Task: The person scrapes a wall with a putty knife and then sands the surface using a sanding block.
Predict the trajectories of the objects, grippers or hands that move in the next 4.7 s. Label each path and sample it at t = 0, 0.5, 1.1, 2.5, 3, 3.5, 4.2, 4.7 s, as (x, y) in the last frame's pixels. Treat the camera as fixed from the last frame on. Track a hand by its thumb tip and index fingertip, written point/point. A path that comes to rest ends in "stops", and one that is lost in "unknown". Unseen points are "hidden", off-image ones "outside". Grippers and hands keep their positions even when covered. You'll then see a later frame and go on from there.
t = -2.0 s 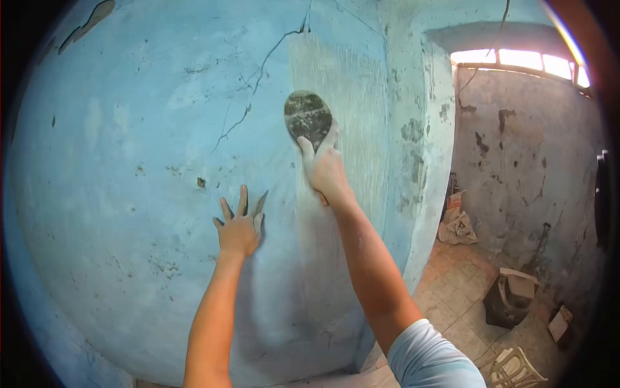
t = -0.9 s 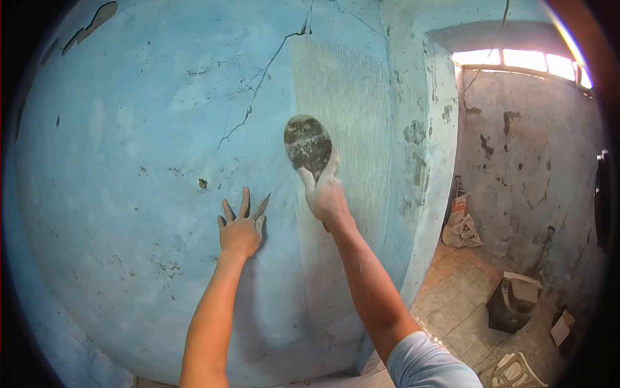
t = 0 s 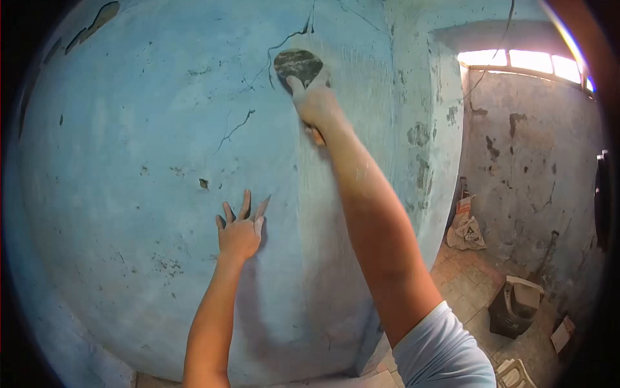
rounded trowel with wooden handle: (299, 70) (304, 138) (301, 114) (311, 225) (302, 156) (310, 259) (292, 48) (310, 261)
right hand: (292, 82)/(331, 80) (302, 158)/(337, 141) (297, 130)/(336, 115) (307, 251)/(340, 227) (297, 180)/(333, 161) (307, 282)/(336, 260) (285, 52)/(325, 51) (308, 284)/(336, 263)

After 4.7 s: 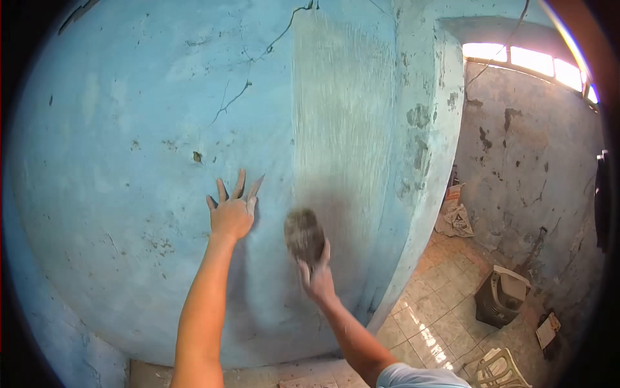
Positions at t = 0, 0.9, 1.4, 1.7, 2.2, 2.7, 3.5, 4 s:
rounded trowel with wooden handle: (305, 238) (296, 31) (307, 254) (304, 153) (300, 28) (308, 250) (298, 30) (306, 237)
right hand: (303, 262)/(332, 240) (289, 42)/(331, 37) (301, 277)/(330, 258) (301, 179)/(334, 156) (294, 36)/(333, 31) (305, 273)/(334, 252) (293, 37)/(335, 34) (304, 258)/(332, 238)

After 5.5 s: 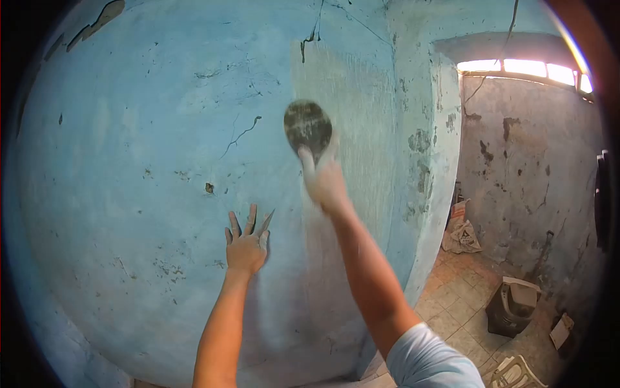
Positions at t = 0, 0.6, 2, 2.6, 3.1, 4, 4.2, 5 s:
rounded trowel with wooden handle: (308, 129) (312, 156) (324, 268) (310, 49) (333, 259) (327, 112) (334, 210) (338, 107)
right hand: (305, 152)/(338, 136) (313, 180)/(341, 161) (322, 291)/(348, 271) (304, 56)/(339, 59) (330, 283)/(357, 263) (327, 127)/(358, 112) (333, 236)/(361, 214) (337, 123)/(365, 111)

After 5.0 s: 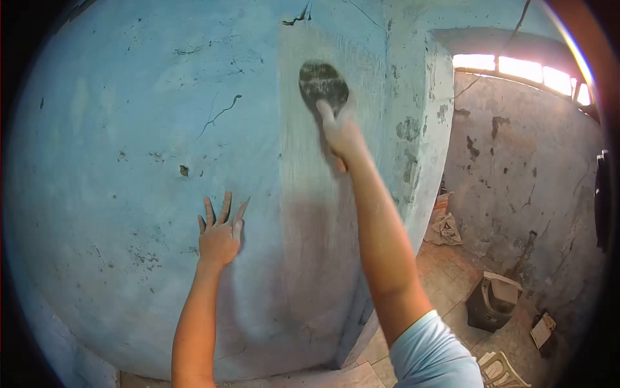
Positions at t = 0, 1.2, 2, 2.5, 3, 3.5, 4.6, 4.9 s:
rounded trowel with wooden handle: (324, 87) (324, 147) (333, 34) (339, 207) (352, 38) (350, 187) (352, 65) (352, 98)
flat metal putty knife: (239, 212) (239, 214) (242, 214) (252, 197) (249, 196) (247, 198) stops
left hand: (239, 222)/(244, 201) (238, 224)/(243, 203) (241, 220)/(245, 201) (254, 206)/(254, 187) (251, 203)/(248, 187) (251, 205)/(245, 189) (252, 207)/(247, 192) unknown
right hand: (321, 104)/(353, 94) (325, 171)/(353, 154) (331, 40)/(362, 44) (336, 231)/(365, 212) (348, 42)/(377, 52) (347, 210)/(375, 190) (352, 75)/(381, 74) (351, 114)/(380, 104)

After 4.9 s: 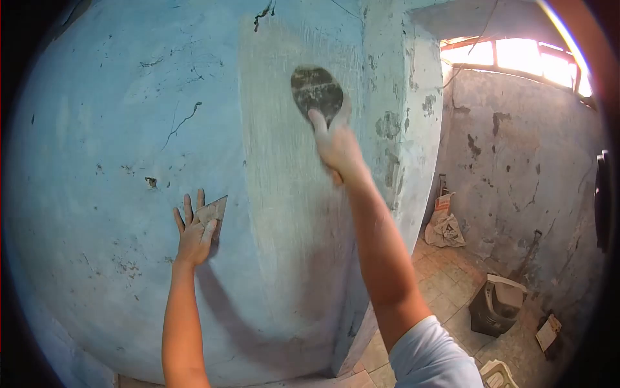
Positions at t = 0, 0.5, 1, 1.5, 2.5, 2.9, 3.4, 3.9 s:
rounded trowel with wooden handle: (317, 94) (315, 91) (304, 323) (268, 280) (256, 244) (257, 219) (259, 236) (235, 77)
flat metal putty knife: (213, 212) (212, 215) (197, 222) (195, 163) (192, 164) stops
right hand: (315, 112)/(352, 98) (311, 110)/(346, 97) (308, 342)/(325, 320) (257, 306)/(295, 275) (240, 268)/(258, 241) (240, 244)/(260, 216) (243, 258)/(249, 239) (214, 69)/(229, 60)

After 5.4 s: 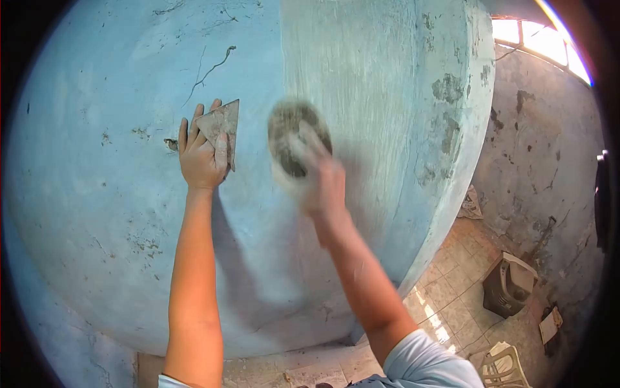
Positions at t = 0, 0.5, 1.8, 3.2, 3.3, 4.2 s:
rounded trowel with wooden handle: (299, 139) (299, 150) (295, 107) (275, 69) (267, 20) (302, 229)
right hand: (279, 165)/(292, 136) (278, 172)/(292, 145) (272, 131)/(287, 104) (254, 87)/(272, 62) (246, 35)/(269, 18) (288, 250)/(300, 230)

